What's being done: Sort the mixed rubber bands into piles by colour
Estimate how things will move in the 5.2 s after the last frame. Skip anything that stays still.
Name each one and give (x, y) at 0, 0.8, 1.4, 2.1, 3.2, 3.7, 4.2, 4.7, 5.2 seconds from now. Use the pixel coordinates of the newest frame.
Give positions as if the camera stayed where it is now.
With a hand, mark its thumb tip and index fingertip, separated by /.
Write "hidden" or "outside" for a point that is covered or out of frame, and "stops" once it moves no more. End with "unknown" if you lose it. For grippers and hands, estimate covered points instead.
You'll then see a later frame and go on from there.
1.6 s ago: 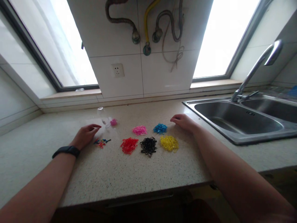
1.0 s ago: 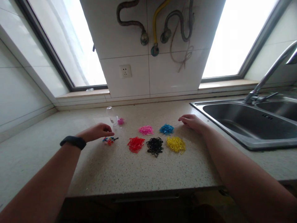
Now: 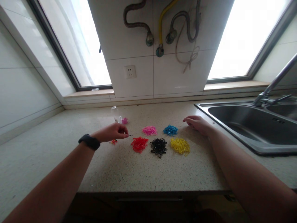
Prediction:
black rubber band: (130, 136) (152, 130) (157, 134) (153, 147) hidden hidden hidden hidden hidden
left hand: (129, 137)/(127, 138) (151, 134)/(148, 137) (155, 138)/(152, 140) (151, 149)/(150, 150) (112, 125)/(112, 126) stops
right hand: (184, 119)/(183, 122) (185, 119)/(184, 122) (185, 119)/(184, 121) (185, 119)/(184, 121) (185, 119)/(184, 121) (183, 121)/(182, 123) (159, 122)/(159, 124) (120, 143)/(122, 142) (118, 140)/(121, 138)

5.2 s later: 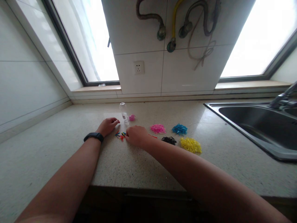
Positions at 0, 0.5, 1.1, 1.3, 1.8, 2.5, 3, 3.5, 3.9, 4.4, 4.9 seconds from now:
red rubber band: (125, 138) (139, 129) (173, 116) (172, 119) (170, 121) (170, 122) (151, 135) (145, 138) (145, 139) hidden hidden
right hand: (126, 137)/(129, 135) (142, 130)/(142, 132) (175, 120)/(175, 121) (173, 122)/(174, 123) (173, 124)/(175, 123) (173, 124)/(175, 124) (155, 136)/(155, 135) (148, 141)/(147, 140) (148, 141)/(147, 140) (153, 136)/(150, 136) (187, 113)/(185, 112)

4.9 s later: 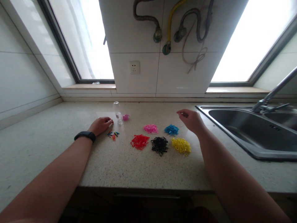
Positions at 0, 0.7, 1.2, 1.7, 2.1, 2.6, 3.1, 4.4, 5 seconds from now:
red rubber band: hidden (109, 134) (109, 134) (109, 134) (109, 134) (109, 133) (130, 132) (143, 140) (144, 137)
left hand: (113, 121)/(113, 123) (112, 121)/(112, 123) (113, 122)/(113, 124) (110, 127)/(106, 130) (109, 133)/(108, 133) (109, 133)/(108, 134) (131, 132)/(129, 131) (141, 141)/(146, 141) (143, 138)/(147, 139)
right hand: (179, 114)/(177, 113) (180, 119)/(178, 119) stops

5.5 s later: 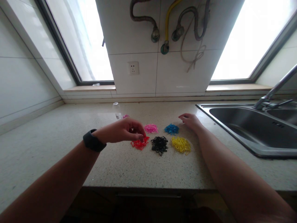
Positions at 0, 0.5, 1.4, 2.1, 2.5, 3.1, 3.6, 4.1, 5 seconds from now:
left hand: (143, 139)/(145, 139) (142, 139)/(145, 138) (143, 138)/(145, 137) (145, 131)/(145, 138) (145, 137)/(149, 139) (146, 138)/(148, 136) (147, 137)/(146, 136) (138, 140)/(135, 141) (120, 120)/(118, 123)

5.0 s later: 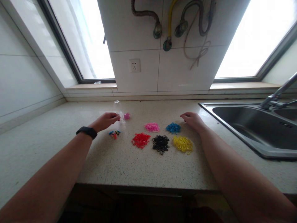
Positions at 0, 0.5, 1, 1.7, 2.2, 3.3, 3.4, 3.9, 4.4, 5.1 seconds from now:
blue rubber band: (112, 133) (112, 133) (112, 133) (112, 133) (112, 131) (180, 110) (179, 110) (176, 115) (178, 115) (180, 114)
left hand: (121, 118)/(119, 122) (112, 118)/(112, 122) (115, 121)/(113, 125) (113, 118)/(113, 122) stops
right hand: (182, 116)/(181, 117) (182, 116)/(181, 117) (181, 117)/(180, 118) (116, 127)/(116, 126) (115, 129)/(114, 129) (181, 112)/(181, 112) (180, 113)/(181, 113) (177, 118)/(177, 117) (179, 118)/(180, 117) (180, 117)/(182, 117)

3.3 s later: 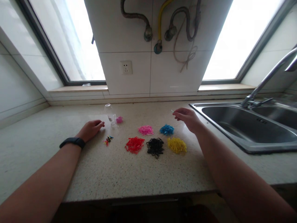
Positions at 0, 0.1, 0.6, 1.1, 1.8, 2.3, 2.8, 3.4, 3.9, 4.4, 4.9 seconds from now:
blue rubber band: (173, 111) (172, 112) (169, 117) (171, 118) (173, 116) (169, 118) (168, 124) (169, 127) hidden hidden hidden
left hand: (105, 124)/(104, 127) (105, 124)/(104, 128) (105, 124)/(104, 128) (104, 125)/(104, 128) (104, 124)/(103, 128) (105, 125)/(104, 128) (105, 125)/(103, 128) (105, 125)/(103, 128) (105, 125)/(104, 128) (108, 127)/(107, 130) (106, 139)/(107, 137)
right hand: (174, 114)/(174, 114) (173, 115)/(174, 115) (171, 120)/(171, 119) (172, 120)/(173, 119) (173, 119)/(175, 119) (172, 120)/(172, 120) (169, 124)/(170, 123) (170, 126)/(170, 126) (170, 123)/(170, 125) (174, 120)/(174, 123) (174, 120)/(175, 123)

